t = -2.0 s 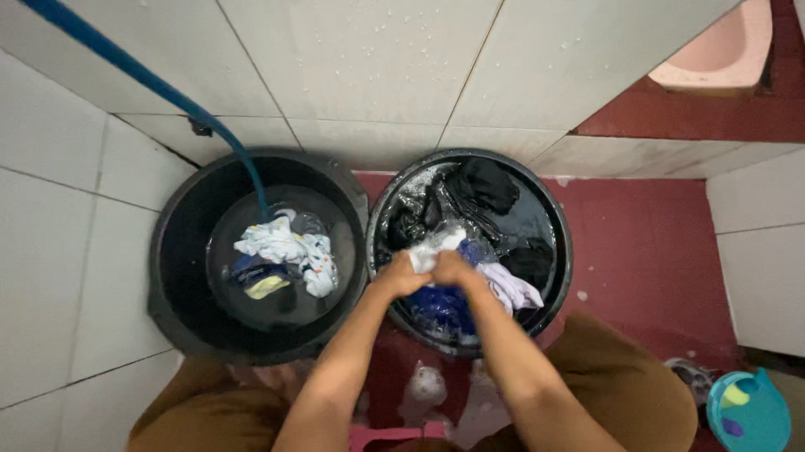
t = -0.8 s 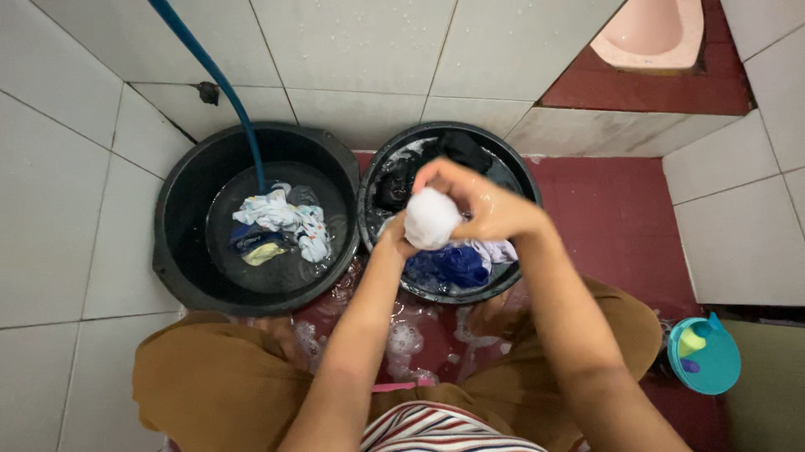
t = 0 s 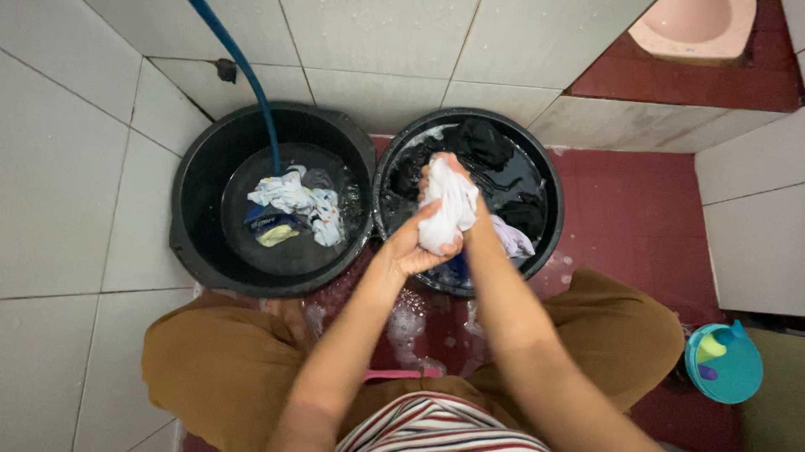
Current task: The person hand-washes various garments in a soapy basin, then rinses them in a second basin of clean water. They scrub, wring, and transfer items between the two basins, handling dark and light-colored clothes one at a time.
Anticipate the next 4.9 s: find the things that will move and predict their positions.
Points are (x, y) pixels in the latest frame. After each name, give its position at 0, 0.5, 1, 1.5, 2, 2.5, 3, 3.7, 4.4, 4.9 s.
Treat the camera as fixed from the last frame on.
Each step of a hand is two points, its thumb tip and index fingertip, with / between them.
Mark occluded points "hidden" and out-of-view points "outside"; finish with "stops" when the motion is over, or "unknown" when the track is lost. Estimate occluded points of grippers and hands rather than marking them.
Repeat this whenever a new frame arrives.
white garment: (447, 207) (433, 209) (349, 173) (292, 204) stops
dark blue garment: (457, 265) (457, 265) (457, 265) (447, 262) (430, 210) (421, 206) (488, 130) (429, 202) (521, 126) (446, 193)
left hand: (437, 199)/(462, 202) (453, 238)/(444, 230) (368, 204)/(322, 187) (433, 255)/(432, 207) (420, 227)/(416, 208) (427, 255)/(418, 233) (419, 206)/(421, 200) (412, 234)/(412, 236) (441, 155)/(428, 145) (434, 206)/(429, 197)
right hand: (444, 156)/(431, 151) (425, 177)/(429, 175) (404, 207)/(416, 194) (446, 216)/(445, 223) (438, 194)/(444, 186) (441, 212)/(443, 207) (486, 148)/(489, 87) (446, 237)/(447, 233) (584, 75)/(559, 73) (454, 194)/(458, 193)

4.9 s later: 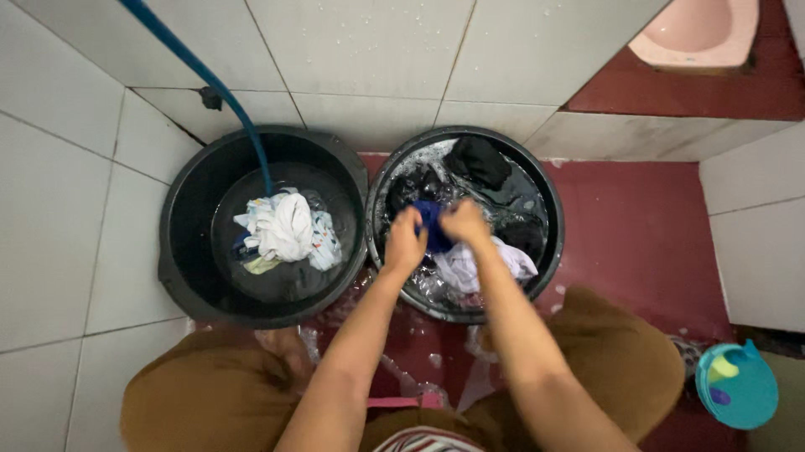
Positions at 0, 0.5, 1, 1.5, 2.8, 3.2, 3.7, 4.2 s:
dark blue garment: (431, 226) (433, 229) (461, 146) (434, 222) (445, 248) (441, 258) (405, 236) (286, 233)
left hand: (424, 230)/(418, 222) (439, 231)/(425, 199) (481, 145)/(461, 122) (404, 195)/(455, 216) (445, 244)/(445, 242) (448, 253)/(452, 252) (430, 251)/(406, 237) (331, 224)/(277, 216)
right hand: (445, 216)/(448, 215) (444, 224)/(443, 220) (441, 194)/(460, 155) (444, 233)/(420, 187) (418, 203)/(421, 196) (414, 219)/(422, 209) (394, 226)/(403, 213) (451, 262)/(457, 234)

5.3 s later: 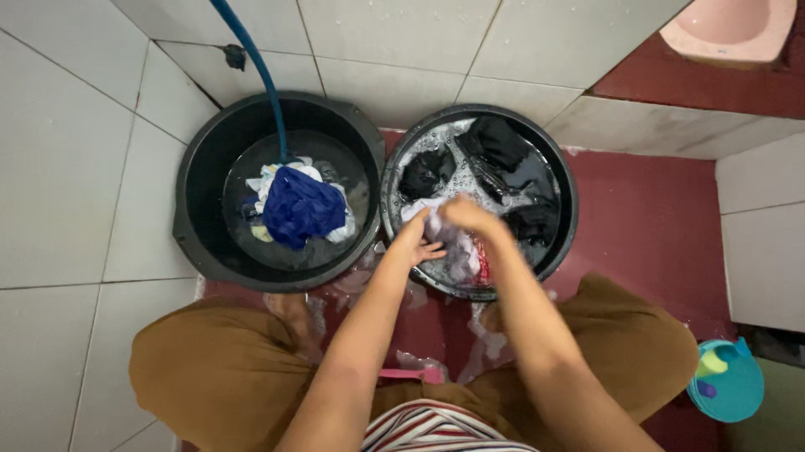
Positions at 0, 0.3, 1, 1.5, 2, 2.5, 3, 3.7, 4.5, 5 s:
lilac garment: (435, 218) (433, 197) (451, 205) (449, 210) (447, 219) (469, 195) (456, 194) (386, 179) (308, 199) (308, 199)
pale pinkish-lilac garment: hidden (459, 254) (459, 254) (459, 254) (459, 254) (459, 254) (459, 254) (459, 254) (463, 217) (475, 209)
left hand: (427, 209)/(428, 221) (410, 180)/(425, 192) (433, 187)/(438, 198) (429, 204)/(433, 212) (449, 187)/(458, 198) (476, 181)/(493, 175) (476, 229)/(474, 221) (401, 195)/(394, 191) (443, 204)/(444, 207) (425, 213)/(424, 210)
right hand: (443, 215)/(445, 221) (444, 208)/(452, 198) (455, 194)/(456, 202) (434, 232)/(441, 218) (465, 230)/(453, 226) (486, 175)/(460, 169) (456, 146)/(451, 174) (435, 168)/(435, 175) (482, 203)/(492, 191) (511, 190)/(513, 183)

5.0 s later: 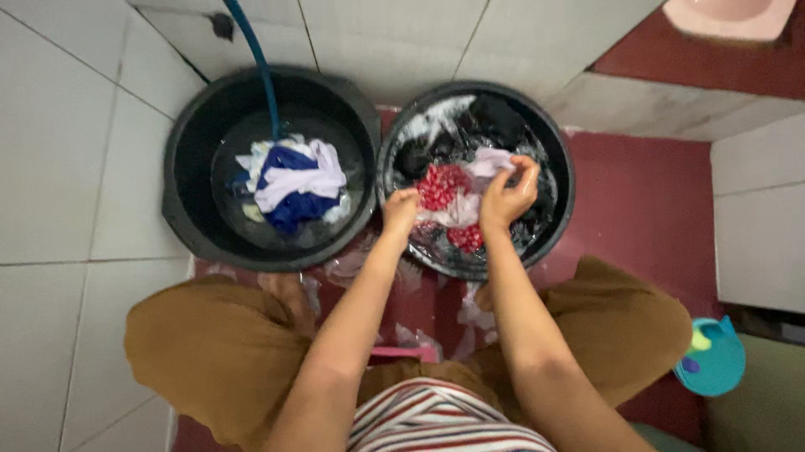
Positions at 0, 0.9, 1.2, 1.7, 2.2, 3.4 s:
pale pinkish-lilac garment: (472, 188) (451, 180) (430, 200) (439, 206) (434, 202) (468, 200)
left hand: (419, 194)/(418, 191) (438, 166)/(445, 163) (404, 186)/(425, 191) (428, 170)/(448, 182) (429, 183)/(448, 195) (451, 181)/(475, 187)
right hand: (507, 171)/(509, 163) (465, 156)/(460, 173) (426, 230)/(430, 217) (454, 198)/(443, 196) (422, 228)/(424, 213) (484, 166)/(451, 149)

